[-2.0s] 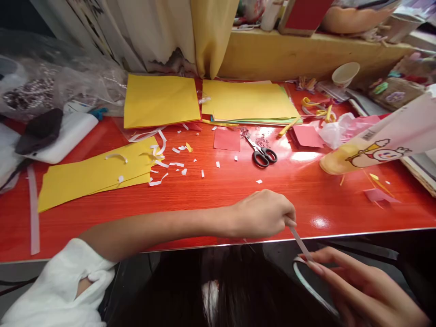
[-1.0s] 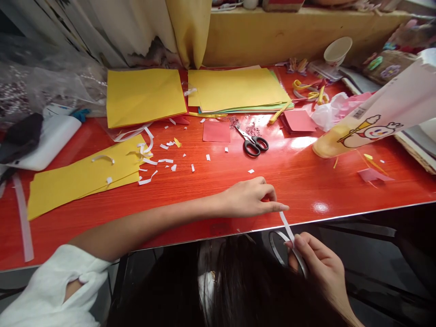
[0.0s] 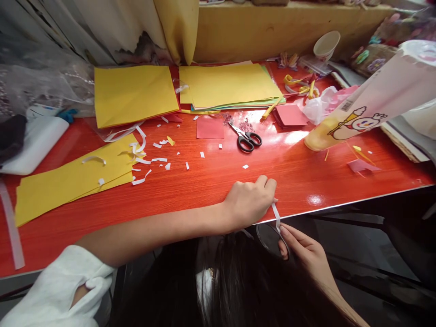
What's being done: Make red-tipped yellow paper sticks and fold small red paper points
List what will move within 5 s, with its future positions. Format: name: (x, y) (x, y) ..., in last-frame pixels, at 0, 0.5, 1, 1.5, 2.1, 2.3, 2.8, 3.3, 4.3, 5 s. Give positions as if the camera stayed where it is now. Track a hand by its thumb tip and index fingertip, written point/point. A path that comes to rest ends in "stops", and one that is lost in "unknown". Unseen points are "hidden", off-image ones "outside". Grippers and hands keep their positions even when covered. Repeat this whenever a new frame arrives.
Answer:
roll of white double-sided tape: (272, 240) (270, 237) (265, 232) stops
small red paper square: (210, 128) (210, 128) (215, 122) (215, 128) (216, 107) (217, 105) (191, 134) (181, 115) (196, 127) (186, 204)
left hand: (277, 200)/(267, 190) (273, 200)/(267, 192) (226, 136)/(220, 127) (212, 134)/(212, 128) (170, 97)/(177, 112) (192, 113)/(185, 125) (181, 127)/(181, 131) (166, 120)/(165, 122) (187, 152)/(198, 116) (174, 124)/(183, 137)
right hand: (278, 228)/(270, 225) (286, 231)/(280, 218) (291, 152)/(284, 151) (227, 118)/(229, 128) (229, 110)/(223, 108) (229, 102)/(226, 109) (199, 129)/(194, 133) (190, 138)/(189, 134) (205, 115)/(190, 122) (190, 141)/(186, 133)

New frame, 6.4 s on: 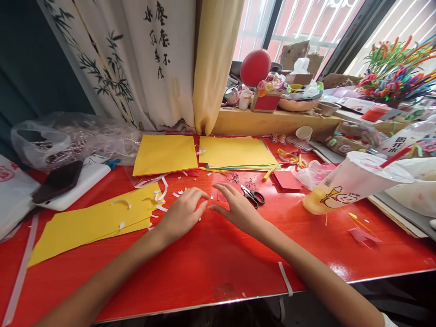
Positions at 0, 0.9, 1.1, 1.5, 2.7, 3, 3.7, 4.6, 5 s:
small red paper square: (221, 193) (222, 188) (222, 189) (216, 197) (211, 200) (210, 207) (211, 210) (212, 213) (212, 216)
left hand: (207, 201)/(208, 199) (209, 210)/(212, 203) (206, 206)/(208, 195) (209, 198)/(209, 192) (218, 216)/(214, 184) (208, 193)/(209, 189) (211, 197)/(210, 200) (212, 199)/(210, 204) (213, 199)/(203, 209)
right hand: (212, 208)/(213, 186) (221, 195)/(222, 181) (226, 188)/(223, 182) (222, 186)/(216, 186) (212, 195)/(209, 206) (212, 200)/(208, 207) (212, 204)/(209, 212) (211, 205)/(210, 215) (212, 205)/(227, 214)

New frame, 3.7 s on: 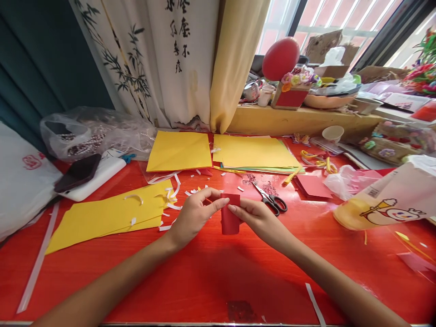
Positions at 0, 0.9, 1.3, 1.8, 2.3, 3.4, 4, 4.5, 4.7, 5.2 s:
small red paper square: (230, 214) (231, 218) (232, 222) (233, 223) (232, 224) (234, 227) (234, 234) (249, 201) (234, 226) (233, 237)
left hand: (229, 199)/(227, 202) (230, 201)/(227, 207) (231, 202)/(219, 212) (230, 202)/(223, 211) (230, 202)/(227, 211) (231, 207)/(226, 217) (232, 214)/(230, 220) (238, 225)/(231, 230) (235, 211)/(227, 215) (232, 216)/(226, 221)
right hand: (230, 207)/(226, 215) (229, 209)/(226, 219) (230, 208)/(247, 220) (231, 209)/(241, 221) (230, 209)/(247, 221) (234, 203)/(234, 207) (232, 208)/(235, 214) (253, 183)/(254, 189) (236, 199)/(239, 206) (229, 208)/(236, 216)

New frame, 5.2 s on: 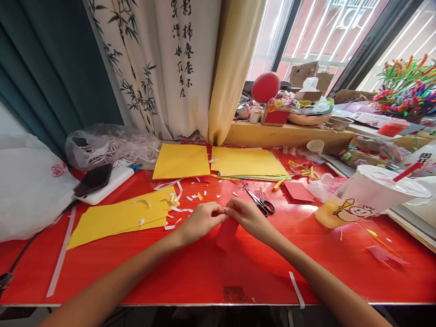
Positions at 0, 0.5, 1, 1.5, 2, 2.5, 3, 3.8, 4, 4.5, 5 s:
small red paper square: (228, 232) (245, 198) (222, 235) (238, 206) (222, 232) (231, 215) (224, 236) (232, 212) (225, 208) stops
left hand: (227, 214)/(222, 220) (227, 222)/(221, 228) (227, 218)/(223, 221) (226, 209)/(221, 213) (226, 217)/(221, 221) (225, 228)/(218, 231) (228, 218)/(219, 221) (233, 223)/(231, 208) (228, 216)/(230, 202) (230, 212)/(227, 199) (221, 204)/(224, 194)
right hand: (225, 208)/(231, 215) (248, 183)/(250, 190) (221, 210)/(226, 218) (241, 188)/(244, 197) (225, 209)/(231, 216) (233, 196)/(239, 203) (220, 211)/(226, 219) (231, 192)/(237, 201) (228, 196)/(228, 195) (231, 200)/(228, 188) (231, 198)/(227, 186)

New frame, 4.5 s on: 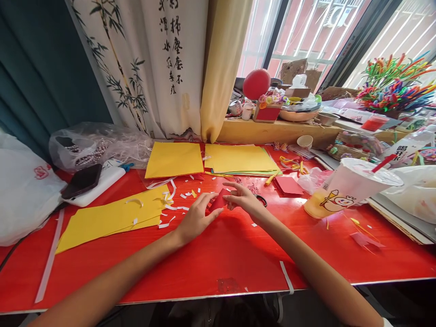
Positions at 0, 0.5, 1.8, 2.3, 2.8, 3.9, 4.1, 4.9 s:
small red paper square: (219, 201) (221, 202) (221, 207) (222, 210) (223, 216) stops
left hand: (222, 208)/(220, 195) (214, 201)/(217, 191) (213, 197)/(219, 189) (218, 201)/(217, 200) (219, 204)/(219, 203) (221, 206)/(219, 206) (220, 202)/(219, 200) (221, 204)/(218, 215)
right hand: (224, 196)/(221, 185) (223, 195)/(220, 182) (228, 191)/(219, 190) (228, 193)/(221, 196) (224, 197)/(223, 203) stops

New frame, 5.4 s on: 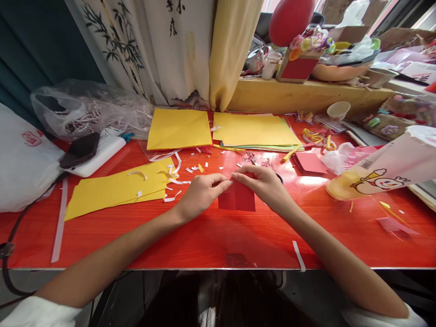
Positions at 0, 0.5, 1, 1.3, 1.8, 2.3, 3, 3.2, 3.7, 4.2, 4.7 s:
small red paper square: (237, 194) (239, 194) (240, 193) (257, 174) (239, 196) (240, 196) (240, 197) (239, 196) (240, 189) (232, 186) (232, 186)
left hand: (233, 182)/(229, 193) (233, 183)/(230, 193) (234, 182)/(231, 190) (237, 189)/(232, 198) (235, 184)/(230, 192) (236, 188)/(231, 196) (235, 188)/(232, 197) (235, 186)/(232, 196) (233, 182)/(232, 188) (229, 177)/(228, 181) (230, 177)/(229, 181)
right hand: (234, 174)/(234, 183) (234, 174)/(236, 184) (235, 174)/(237, 184) (256, 154)/(254, 161) (234, 176)/(241, 187) (235, 174)/(238, 184) (235, 174)/(239, 185) (234, 177)/(235, 183) (241, 168)/(242, 176) (248, 157)/(234, 176) (240, 165)/(233, 176)

